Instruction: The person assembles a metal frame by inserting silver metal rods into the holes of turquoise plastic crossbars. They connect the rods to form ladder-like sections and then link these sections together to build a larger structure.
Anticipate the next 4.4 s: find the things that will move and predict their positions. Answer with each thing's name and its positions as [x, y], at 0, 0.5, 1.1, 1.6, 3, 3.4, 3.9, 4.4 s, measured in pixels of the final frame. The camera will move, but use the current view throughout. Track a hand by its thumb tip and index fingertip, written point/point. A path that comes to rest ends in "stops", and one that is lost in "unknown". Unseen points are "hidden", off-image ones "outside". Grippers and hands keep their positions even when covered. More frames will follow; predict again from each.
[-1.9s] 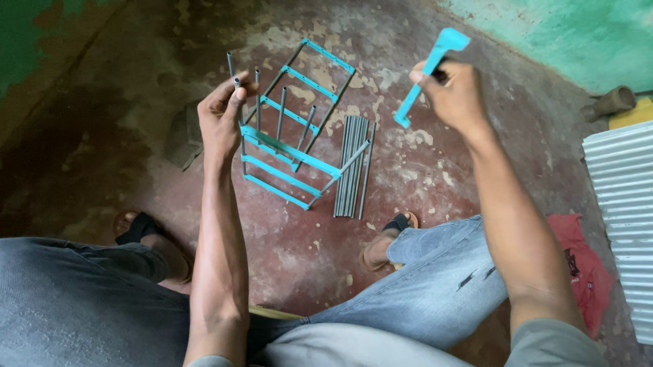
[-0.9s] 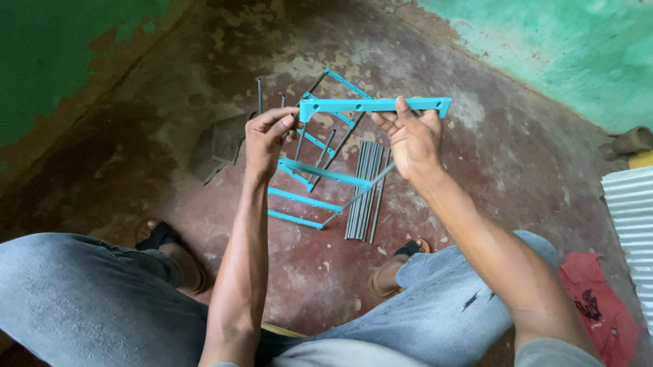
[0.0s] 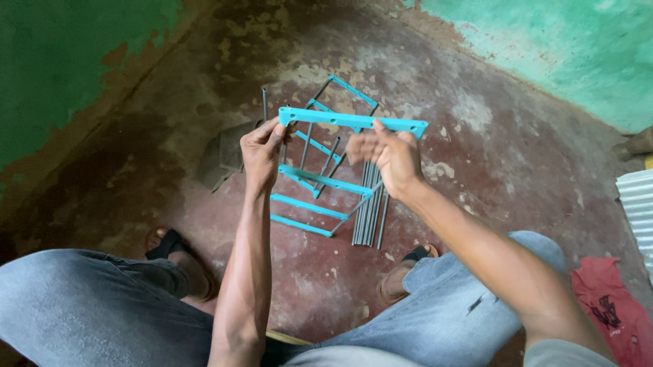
turquoise plastic crossbar: [353, 120] [339, 141] [353, 140] [298, 130] [344, 121] [339, 123] [355, 118] [367, 125]
ladder-like frame section: [316, 194] [318, 188] [324, 189] [328, 183] [326, 172] [321, 174] [327, 172] [331, 176]
left hand: [283, 127]/[287, 118] [278, 131]/[284, 123] [273, 133]/[288, 125] [287, 133]/[295, 141] [396, 161]/[393, 146] [399, 155]/[398, 144] [395, 163]/[395, 157] [393, 172]/[395, 181]
right hand: [378, 121]/[360, 137] [325, 145]/[323, 107] [308, 139]/[285, 116] [295, 136]/[310, 132] [397, 155]/[396, 148] [397, 162]/[403, 136] [401, 161]/[396, 153] [404, 164]/[407, 172]

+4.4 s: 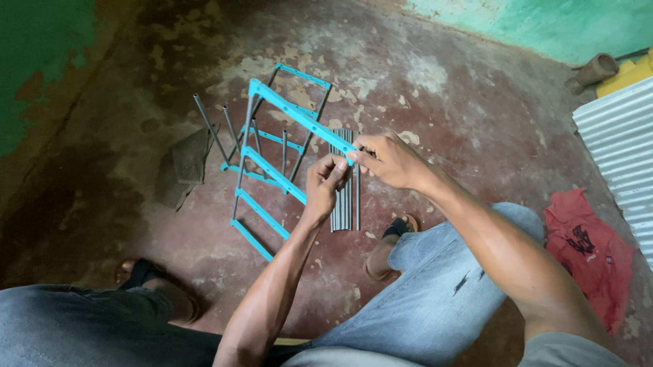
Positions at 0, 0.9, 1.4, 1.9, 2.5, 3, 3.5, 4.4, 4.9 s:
turquoise plastic crossbar: [303, 119] [288, 123] [278, 123] [220, 121] [215, 133] [208, 128] [208, 124] [219, 137] [224, 128]
ladder-like frame section: [279, 179] [268, 181] [262, 182] [220, 159] [216, 170] [220, 168] [215, 163] [238, 178] [237, 177]
left hand: [344, 162]/[349, 170] [342, 165]/[345, 169] [336, 163]/[342, 163] [277, 155]/[284, 169] [272, 153]/[279, 145] [282, 152]/[281, 140] [282, 149]/[282, 139] [219, 139]/[227, 131] [147, 139]/[146, 149]
right hand: [349, 154]/[356, 160] [349, 154]/[347, 161] [343, 152]/[341, 153] [294, 169]/[295, 158] [290, 141]/[281, 127] [209, 128]/[212, 79] [216, 130]/[211, 75] [214, 133]/[207, 60] [237, 135]/[248, 135]

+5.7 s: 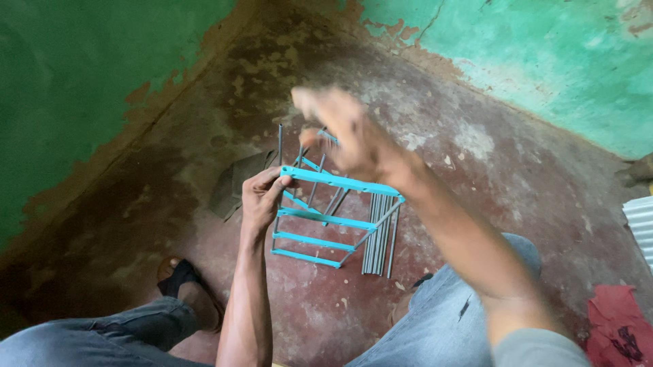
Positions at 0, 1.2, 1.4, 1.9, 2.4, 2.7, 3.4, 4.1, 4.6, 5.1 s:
turquoise plastic crossbar: [342, 182] [343, 168] [340, 162] [306, 55] hidden hidden [192, 162] [202, 157] [195, 148] [195, 148]
ladder-like frame section: [325, 219] [322, 214] [324, 213] [305, 185] [302, 141] [315, 108] [231, 222] [226, 214] [212, 208] [212, 208]
ladder frame with four protruding rods: [321, 186] [321, 186] [321, 186] [321, 186] [321, 186] [321, 186] [321, 186] [321, 186] [321, 186] [323, 168]
left hand: [290, 177]/[292, 171] [280, 172]/[287, 170] [275, 196]/[279, 193] [243, 181]/[254, 192] [254, 179]/[254, 167] [270, 204]/[275, 197] [222, 264]/[221, 268] [212, 248]/[208, 243] [287, 269]/[283, 269] [282, 250]/[282, 245]
right hand: [302, 142]/[299, 102] [292, 178]/[300, 156] [373, 184]/[378, 174] [383, 177]/[388, 157] [356, 202]/[357, 213] [359, 170]/[354, 172] [285, 241]/[284, 232] [288, 252]/[284, 248] [323, 217]/[338, 209] [321, 209]/[322, 206]

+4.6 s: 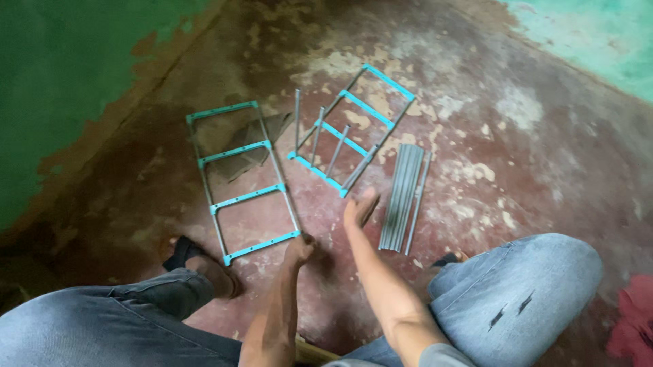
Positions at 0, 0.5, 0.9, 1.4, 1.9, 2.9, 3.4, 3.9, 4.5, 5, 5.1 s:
ladder frame with four protruding rods: [356, 123] [358, 135] [350, 164] [351, 161] [351, 161] [352, 171] [358, 166] [361, 156] [358, 156] stops
silver metal rod: hidden hidden hidden hidden [383, 195] [415, 181] [499, 160] [482, 152] [396, 185] [364, 144] [354, 136]
left hand: [316, 242]/[312, 241] [312, 223]/[311, 217] [290, 206]/[287, 203] [333, 235]/[331, 236] [335, 245]/[332, 243] [342, 243]/[330, 232] [350, 230]/[339, 218] [323, 214]/[322, 214] [304, 208]/[300, 207] [342, 236]/[339, 224] [348, 231]/[344, 219]
right hand: [355, 191]/[372, 184] [355, 184]/[356, 181] [356, 229]/[352, 221] [389, 225]/[392, 217] [364, 246]/[365, 241] [448, 189]/[443, 187] [535, 138]/[520, 146] [508, 139]/[509, 141] [405, 174]/[406, 170] [377, 132]/[380, 128] [367, 125]/[369, 123]

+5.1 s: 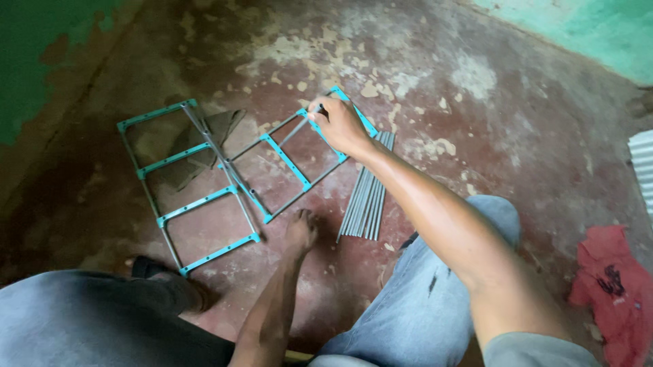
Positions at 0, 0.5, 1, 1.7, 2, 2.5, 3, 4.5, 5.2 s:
ladder frame with four protruding rods: [304, 147] [302, 135] [317, 122] [427, 91] [421, 80] [401, 85] [356, 88] [288, 94] [283, 123]
silver metal rod: [299, 127] [316, 102] [405, 105] [386, 123] [360, 158] [378, 149] [359, 197] [389, 133] [371, 151]
left hand: [315, 224]/[310, 212] [301, 215]/[285, 195] [307, 172]/[302, 175] [346, 152]/[342, 148] [316, 152]/[309, 142] [303, 140]/[321, 140] [282, 135]/[284, 102] [244, 142]/[249, 112] [253, 147]/[255, 121]
right hand: [310, 115]/[313, 112] [319, 80]/[324, 83] [435, 64]/[429, 69] [390, 94]/[382, 101] [374, 105]/[363, 113] [345, 141]/[337, 148] [349, 165]/[342, 150] [509, 81]/[478, 114] [439, 146]/[442, 140]

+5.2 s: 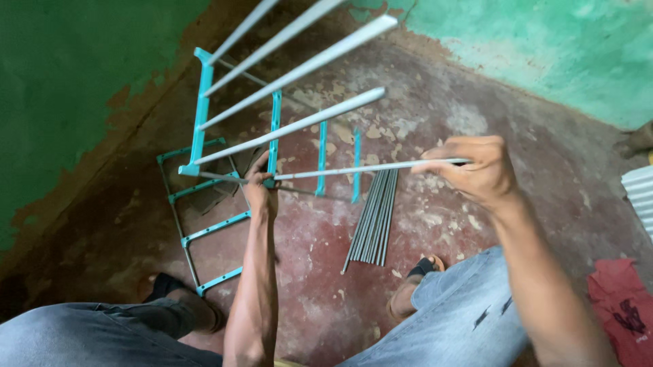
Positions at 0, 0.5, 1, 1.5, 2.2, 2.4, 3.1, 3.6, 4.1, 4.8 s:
ladder frame with four protruding rods: [299, 148] [330, 156] [339, 167] [335, 189] [342, 186] [341, 186] [339, 186] [340, 183] [339, 185] [339, 195]
silver metal rod: [372, 168] [436, 157] [458, 148] [466, 164] [463, 183] [471, 186] [461, 169] [468, 167] [461, 153] [457, 163]
left hand: [268, 175]/[271, 153] [280, 158]/[303, 140] [301, 168]/[319, 147] [287, 151]/[321, 159] [318, 161]/[315, 184] [319, 159]/[319, 184] [316, 157]/[318, 182] [315, 158]/[318, 182] [313, 159]/[316, 182] [322, 169]/[324, 188]
right hand: [428, 162]/[431, 158] [366, 171]/[368, 162] [364, 172]/[373, 172] [350, 176]/[356, 171] [343, 199]/[351, 195] [362, 201]/[360, 195] [351, 194]/[355, 193] [335, 203]/[344, 198] [336, 197]/[336, 187] [327, 203]/[337, 199]

